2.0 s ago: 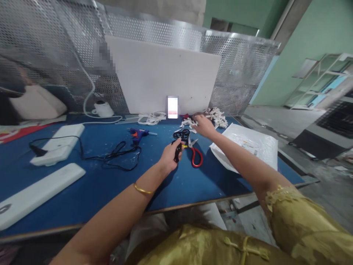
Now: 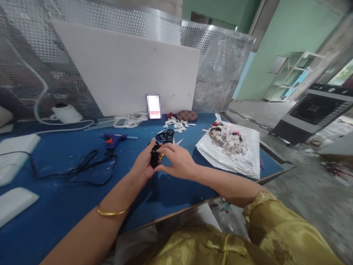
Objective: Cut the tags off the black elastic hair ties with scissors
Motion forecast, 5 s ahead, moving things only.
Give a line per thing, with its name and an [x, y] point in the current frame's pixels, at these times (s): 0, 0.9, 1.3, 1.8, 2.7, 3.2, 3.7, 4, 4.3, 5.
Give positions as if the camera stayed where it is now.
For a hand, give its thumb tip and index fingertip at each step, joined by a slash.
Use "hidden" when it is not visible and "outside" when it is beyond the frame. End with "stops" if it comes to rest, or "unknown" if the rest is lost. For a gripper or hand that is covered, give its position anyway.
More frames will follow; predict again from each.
bunch of black hair ties: [155, 155] [150, 167] [156, 173] stops
left hand: [155, 140]/[161, 146] [165, 148]/[162, 156] [157, 145]/[161, 148] [158, 147]/[158, 151] [160, 144]/[157, 151] [158, 144]/[157, 149] stops
right hand: [155, 169]/[157, 155] [172, 152]/[167, 150] [171, 160]/[156, 152] [169, 165]/[154, 156] [164, 185]/[159, 148] [166, 186]/[158, 147] [175, 170]/[158, 146] [167, 179]/[159, 146] [165, 180]/[160, 145] [166, 178]/[160, 145]

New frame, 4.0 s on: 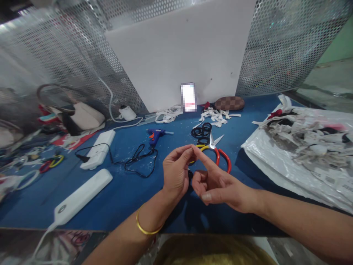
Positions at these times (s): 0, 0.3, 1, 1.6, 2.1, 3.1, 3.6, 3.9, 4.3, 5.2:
left hand: [194, 149]/[190, 148] [193, 150]/[191, 150] [194, 149]/[191, 150] [193, 147]/[192, 152] [195, 149]/[192, 156] [189, 144]/[194, 153] [214, 168]/[213, 164] [195, 148]/[202, 153] [192, 147]/[195, 149] [189, 144]/[193, 150]
right hand: [204, 203]/[194, 149] [201, 203]/[195, 148] [202, 198]/[194, 148] [201, 196]/[193, 150] [201, 199]/[193, 150] [209, 165]/[192, 149] [207, 160]/[204, 155] [205, 165]/[195, 148] [205, 167]/[191, 150] [205, 169]/[191, 157]

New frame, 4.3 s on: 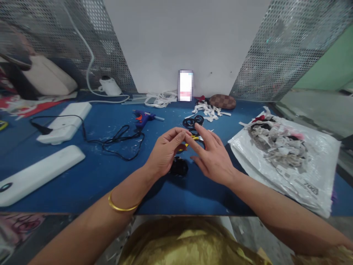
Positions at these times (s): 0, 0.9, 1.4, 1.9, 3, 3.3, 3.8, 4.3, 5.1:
red and yellow handled scissors: [196, 138] [196, 138] [196, 138] [196, 138] [196, 138] [202, 141] [204, 142] [208, 139] [206, 140]
black elastic hair tie: hidden hidden [183, 161] [192, 153] [185, 144] [183, 143] [186, 142] [193, 145] [185, 137]
left hand: [188, 132]/[189, 136] [184, 130]/[186, 137] [182, 156]/[183, 159] [186, 152]/[188, 156] [190, 139]/[187, 144] [188, 136]/[184, 141] [190, 140]/[187, 141] [193, 139]/[192, 141] [184, 133]/[185, 133]
right hand: [195, 155]/[185, 136] [195, 157]/[183, 144] [187, 163]/[186, 157] [197, 151]/[199, 152] [201, 145]/[201, 140] [202, 153]/[206, 145] [212, 150]/[211, 143] [220, 140]/[218, 127] [196, 154]/[202, 137]

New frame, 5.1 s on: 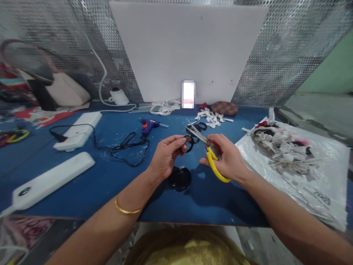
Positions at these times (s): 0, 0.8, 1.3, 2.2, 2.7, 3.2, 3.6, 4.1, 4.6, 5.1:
red and yellow handled scissors: [208, 147] [204, 149] [205, 148] [202, 151] [203, 153] stops
black elastic hair tie: [188, 144] [183, 145] [183, 147] [182, 152] [181, 151] [182, 151] [182, 149] [181, 147] [182, 147] [182, 145]
left hand: [187, 140]/[188, 140] [183, 140]/[184, 142] [184, 139]/[185, 142] [184, 138]/[177, 145] [185, 138]/[176, 145] [181, 138]/[177, 144] [182, 139]/[179, 143] stops
right hand: [199, 160]/[205, 143] [201, 156]/[205, 143] [202, 157]/[204, 143] [201, 158]/[202, 144] [200, 161]/[200, 147] [199, 163]/[199, 148] [199, 162]/[201, 146] [200, 161]/[203, 143] [200, 162]/[203, 146] [200, 161]/[201, 149]

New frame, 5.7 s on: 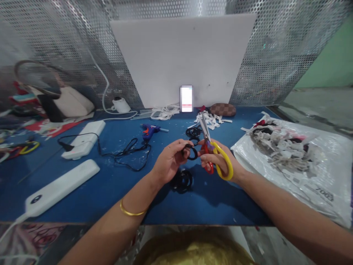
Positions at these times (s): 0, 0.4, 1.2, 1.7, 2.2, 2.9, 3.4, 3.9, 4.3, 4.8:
red and yellow handled scissors: [211, 147] [219, 143] [216, 144] [215, 144] [217, 142] [232, 138] [233, 139] [229, 140] [227, 141] [219, 145]
black elastic hair tie: [190, 152] [207, 145] [245, 130] stops
black elastic hair tie: hidden hidden hidden hidden hidden hidden hidden hidden [203, 147] [201, 155]
left hand: [188, 145]/[189, 149] [193, 146]/[195, 147] [134, 147]/[135, 148] [125, 146]/[125, 146] [140, 204]/[147, 193] [215, 139]/[211, 139] [220, 121]/[223, 118] [206, 124]/[205, 125] [203, 140]/[202, 140] [199, 147]/[200, 153]
right hand: [200, 156]/[200, 145] [205, 147]/[209, 139] [204, 150]/[207, 139] [205, 151]/[206, 139] [206, 148]/[209, 138] [218, 138]/[223, 132] [219, 140]/[223, 130] unknown

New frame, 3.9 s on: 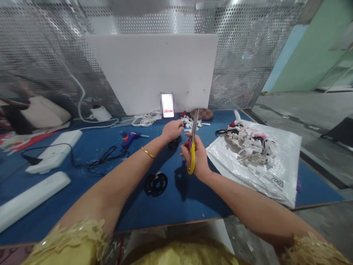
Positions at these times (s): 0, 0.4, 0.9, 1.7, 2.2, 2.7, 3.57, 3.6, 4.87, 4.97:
red and yellow handled scissors: [196, 142] [194, 143] [188, 147] [187, 149] [188, 148] [186, 149] [184, 148] [183, 148] [178, 153] [179, 152]
black elastic hair tie: hidden [173, 150] [171, 158] [174, 156] [175, 154] [171, 158] [166, 147] [164, 146] [154, 140] [154, 140]
left hand: [182, 128]/[183, 129] [171, 144]/[173, 144] [168, 150]/[171, 156] [171, 154]/[171, 154] [174, 159]/[174, 159] [171, 155]/[173, 163] [165, 150]/[167, 150] [164, 149]/[166, 150] [154, 143]/[156, 147] [154, 143]/[155, 149]

